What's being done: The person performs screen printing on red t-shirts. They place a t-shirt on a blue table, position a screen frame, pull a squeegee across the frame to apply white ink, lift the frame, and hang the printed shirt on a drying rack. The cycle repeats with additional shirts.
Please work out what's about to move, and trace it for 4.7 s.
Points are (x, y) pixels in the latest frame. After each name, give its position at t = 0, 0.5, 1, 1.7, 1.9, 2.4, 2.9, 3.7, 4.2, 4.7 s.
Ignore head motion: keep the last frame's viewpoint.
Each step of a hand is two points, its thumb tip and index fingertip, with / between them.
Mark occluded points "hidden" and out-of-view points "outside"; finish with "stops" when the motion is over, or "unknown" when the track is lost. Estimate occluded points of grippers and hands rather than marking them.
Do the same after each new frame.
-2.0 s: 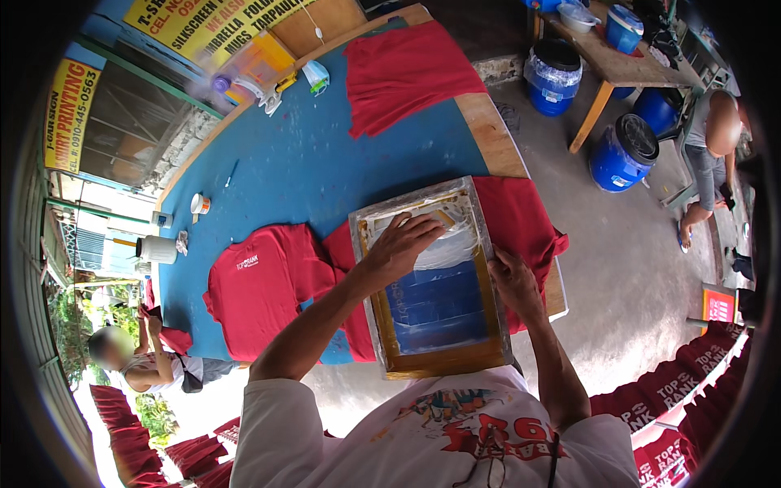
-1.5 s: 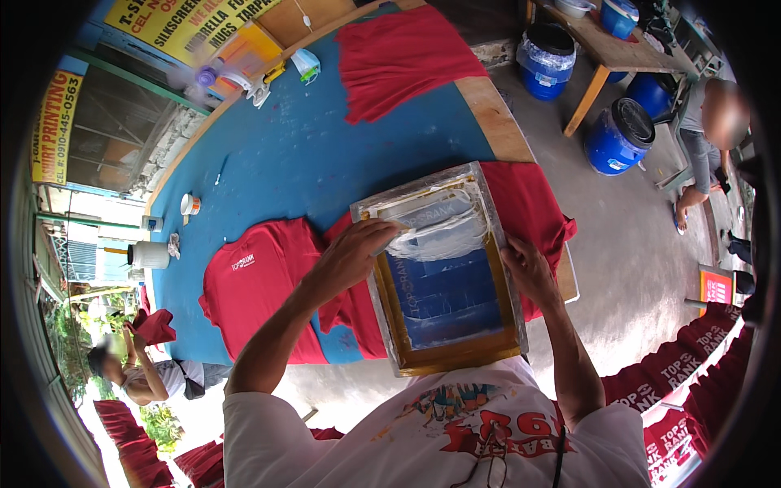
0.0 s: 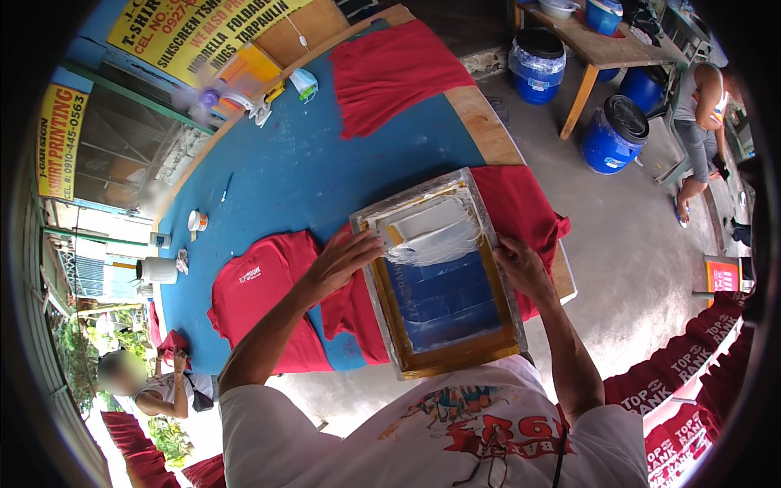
wooden screen printing frame: (437, 276) (438, 276) (408, 280) stops
small squeegee with gray handle: (383, 237) (369, 246) (368, 257) stops
red t-shirt: (265, 299) (265, 299) (265, 299) (265, 299) (265, 299) (269, 307) (184, 356) (107, 330) (174, 404) (223, 378)
left hand: (355, 263)/(382, 249) (347, 282)/(364, 252) (319, 378)/(300, 370) (258, 347)/(253, 340) (242, 305)/(236, 296) (232, 278)/(231, 280) (156, 323)/(160, 332) (84, 312)/(86, 308) (153, 405)/(154, 404) (193, 370)/(194, 372)
right hand: (496, 250)/(497, 235) (502, 246)/(503, 233) (490, 270)/(501, 246) (296, 269)/(296, 250) (299, 240)/(299, 220) (297, 234)/(303, 231) (192, 278)/(206, 282) (68, 230)/(78, 215) (205, 424)/(215, 421) (251, 350)/(262, 352)

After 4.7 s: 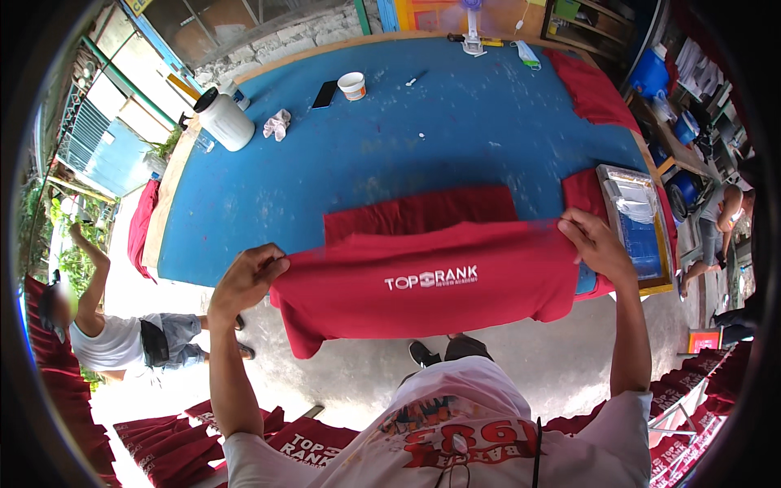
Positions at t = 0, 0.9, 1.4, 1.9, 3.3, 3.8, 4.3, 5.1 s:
red t-shirt: (427, 278) (422, 254) (388, 92) (418, 230) (325, 318) outside hidden hidden
left hand: (284, 262)/(279, 268) (322, 223)/(317, 236) (231, 96)/(237, 115) (333, 251)/(325, 251) (359, 303)/(328, 314) outside unknown
right hand: (561, 226)/(567, 233) (507, 195)/(515, 203) (517, 34)/(513, 49) (502, 206)/(509, 207) unknown

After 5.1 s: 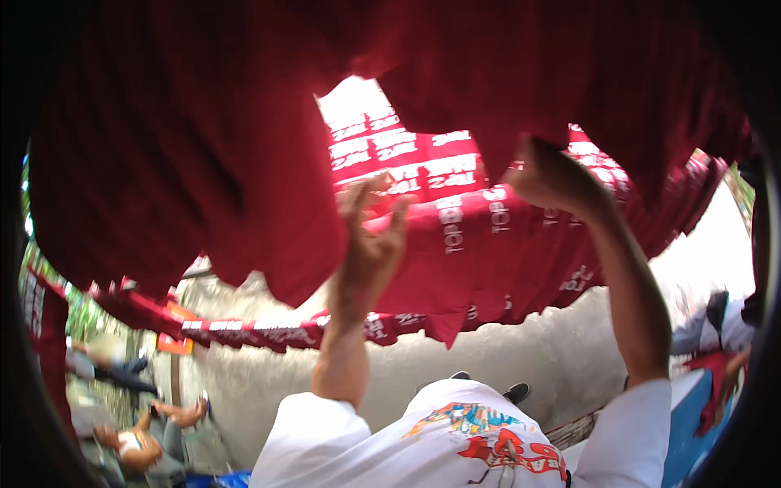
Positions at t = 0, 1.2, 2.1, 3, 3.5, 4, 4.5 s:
red t-shirt: hidden hidden outside outside (293, 458) outside outside
left hand: (409, 204)/(392, 180) outside unknown
right hand: (503, 175)/(505, 152) outside outside outside (291, 473)/(293, 476) outside outside

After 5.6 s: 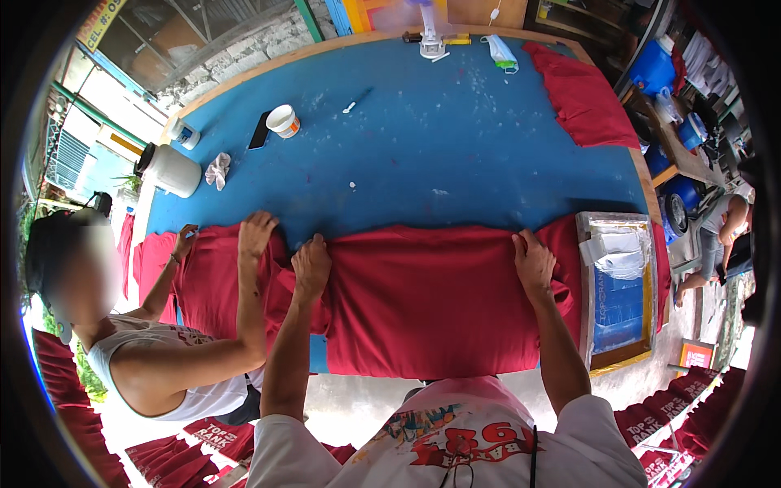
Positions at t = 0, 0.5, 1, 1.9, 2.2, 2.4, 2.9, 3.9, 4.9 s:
wooden screen printing frame: (617, 290) (617, 290) (617, 290) (595, 286) stops
small squeegee with gray handle: (592, 250) (592, 250) (592, 250) (596, 245) (611, 241) (637, 240) (610, 242) (610, 249) (603, 242)
red t-shirt: (427, 299) (417, 312) (417, 282) (363, 300) stops
left hand: (320, 246)/(320, 247) (445, 278)/(432, 250) (408, 238)/(383, 212) (557, 255)/(584, 242) (576, 253)/(601, 243) (606, 248)/(629, 243) (576, 250)/(595, 248) (575, 252)/(594, 254) (566, 251)/(588, 246)
right hand: (516, 237)/(522, 238) (455, 289)/(460, 257) (451, 245)/(470, 216) (646, 268)/(650, 266) (639, 267)/(640, 261) stops

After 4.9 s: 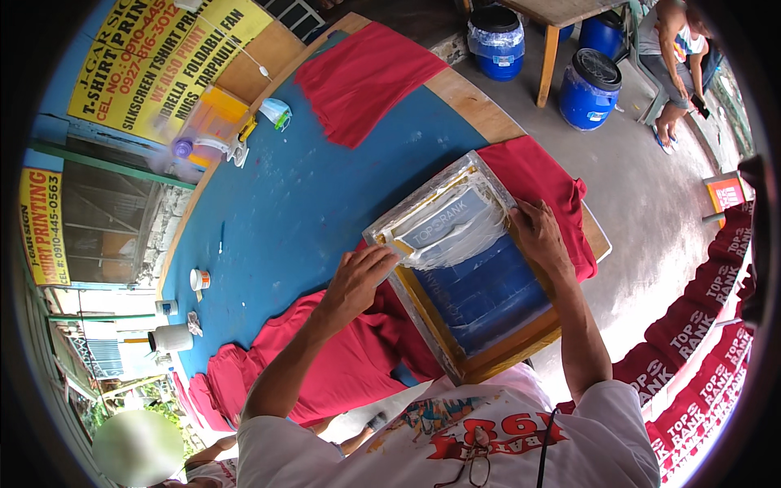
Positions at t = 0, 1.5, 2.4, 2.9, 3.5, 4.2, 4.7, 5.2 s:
wooden screen printing frame: (464, 266) (331, 362) (339, 357) (326, 362) stops
small squeegee with gray handle: (393, 250) (270, 352) (292, 352) (283, 353) (283, 342) (311, 342) (311, 322) (273, 348)
left hand: (370, 277)/(395, 255) (268, 366)/(269, 347) (292, 363)/(289, 346) (279, 366)/(286, 356) (278, 360)/(283, 347) (304, 360)/(313, 348) (298, 342)/(310, 329) (266, 366)/(274, 353)
right hand: (515, 210)/(517, 201) (352, 343)/(356, 330) (357, 337)/(362, 324) (350, 344)/(350, 331) stops

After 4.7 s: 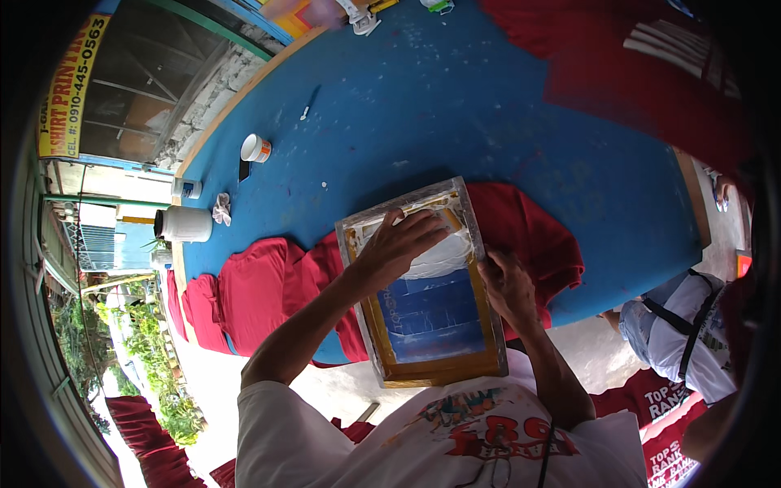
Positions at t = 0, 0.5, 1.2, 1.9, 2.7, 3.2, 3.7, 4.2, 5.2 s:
wooden screen printing frame: (422, 284) (421, 284) (432, 286) (320, 338) (273, 306) (272, 304) (258, 306) (260, 305) (272, 303)
small squeegee with gray handle: (442, 223) (365, 249) (371, 256) (270, 303) (236, 282) (242, 279) (228, 279) (251, 265) (242, 276)
left hand: (410, 247)/(442, 231) (337, 275)/(365, 257) (359, 274)/(365, 251) (265, 319)/(269, 295) (231, 292)/(235, 277) (236, 287)/(242, 275) (227, 281)/(227, 278) (259, 272)/(256, 268) (237, 286)/(241, 278)
right hand: (482, 265)/(486, 248) (483, 263)/(487, 250) (503, 261)/(506, 245) (368, 321)/(381, 299) (291, 284)/(303, 269) (295, 282)/(307, 269) (288, 290)/(298, 278) (285, 292)/(293, 281) (293, 289)/(302, 279)

